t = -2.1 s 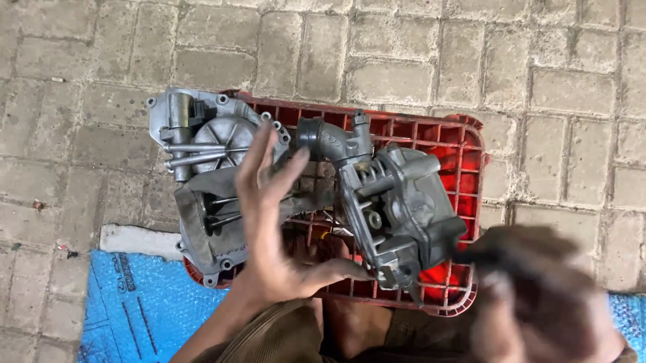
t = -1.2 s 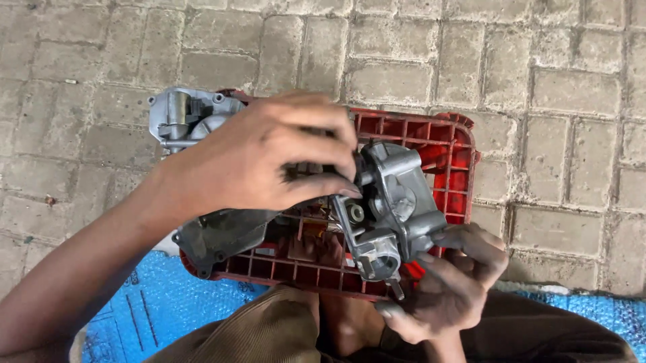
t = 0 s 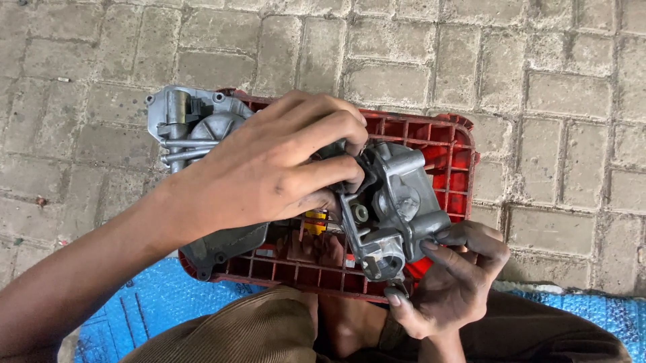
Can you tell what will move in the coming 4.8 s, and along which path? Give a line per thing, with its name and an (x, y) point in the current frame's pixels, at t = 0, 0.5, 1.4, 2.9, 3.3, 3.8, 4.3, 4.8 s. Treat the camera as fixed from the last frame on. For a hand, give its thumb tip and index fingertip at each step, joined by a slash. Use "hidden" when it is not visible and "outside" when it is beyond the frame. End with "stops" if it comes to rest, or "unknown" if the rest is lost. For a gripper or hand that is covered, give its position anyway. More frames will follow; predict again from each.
grey metal cylinder head with intake pipe: (391, 207) (390, 205) (390, 209) (387, 211) (388, 212) (392, 210) (388, 212) (385, 244)
small dark rag: (345, 161) (351, 166) (359, 209) (356, 211) (380, 222) (346, 234) (385, 191) hidden
left hand: (332, 203)/(348, 176) (338, 204)/(350, 188) (378, 221)/(371, 208) (347, 240)/(354, 233) (342, 228)/(353, 242) (332, 253)/(358, 234) (369, 175)/(396, 187) (369, 209)/(429, 216)
right hand: (394, 289)/(428, 250) (393, 290)/(423, 248) (383, 293)/(415, 250) (391, 285)/(416, 249) (389, 278)/(420, 257) (395, 287)/(427, 270) (389, 286)/(425, 258) (386, 296)/(429, 260)

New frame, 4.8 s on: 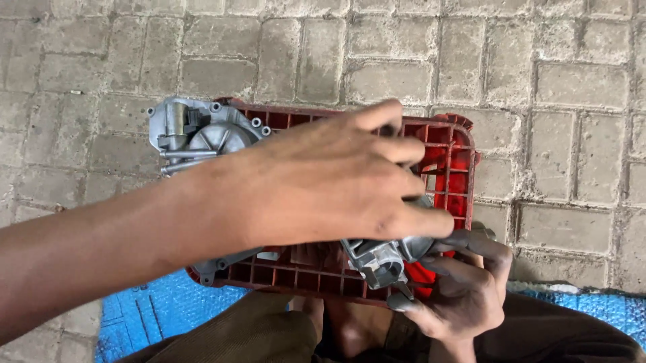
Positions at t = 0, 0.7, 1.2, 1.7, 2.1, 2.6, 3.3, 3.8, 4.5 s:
grey metal cylinder head with intake pipe: (389, 247) (389, 252) (391, 244) (391, 237) (388, 227) (390, 213) (388, 216) (390, 221) (391, 229)
left hand: (370, 213)/(431, 219) (404, 194)/(401, 203) (403, 190)/(413, 193) (386, 178)/(391, 183) (401, 188)/(378, 199) (365, 167)/(390, 161) (363, 169)/(381, 166) (371, 171)/(388, 170) (390, 191)/(397, 195)

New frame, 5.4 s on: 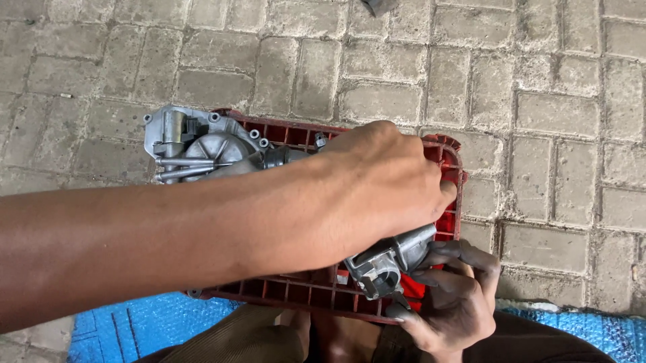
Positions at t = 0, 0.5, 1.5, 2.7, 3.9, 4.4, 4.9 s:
grey metal cylinder head with intake pipe: (389, 250) (378, 231) (382, 214) stops
small dark rag: hidden hidden (285, 165) (294, 155) (304, 137) (308, 139) (303, 143)
left hand: (374, 200)/(415, 190) (353, 202)/(395, 197) (291, 170)/(303, 148) (299, 186)/(321, 167) (315, 171)/(333, 166) (311, 177)/(331, 175) (317, 177)/(321, 182)
right hand: (389, 305)/(422, 275) (388, 300)/(420, 268) (399, 292)/(433, 267) (395, 296)/(428, 266) (390, 300)/(423, 267) (398, 304)/(426, 271) (396, 297)/(427, 267)

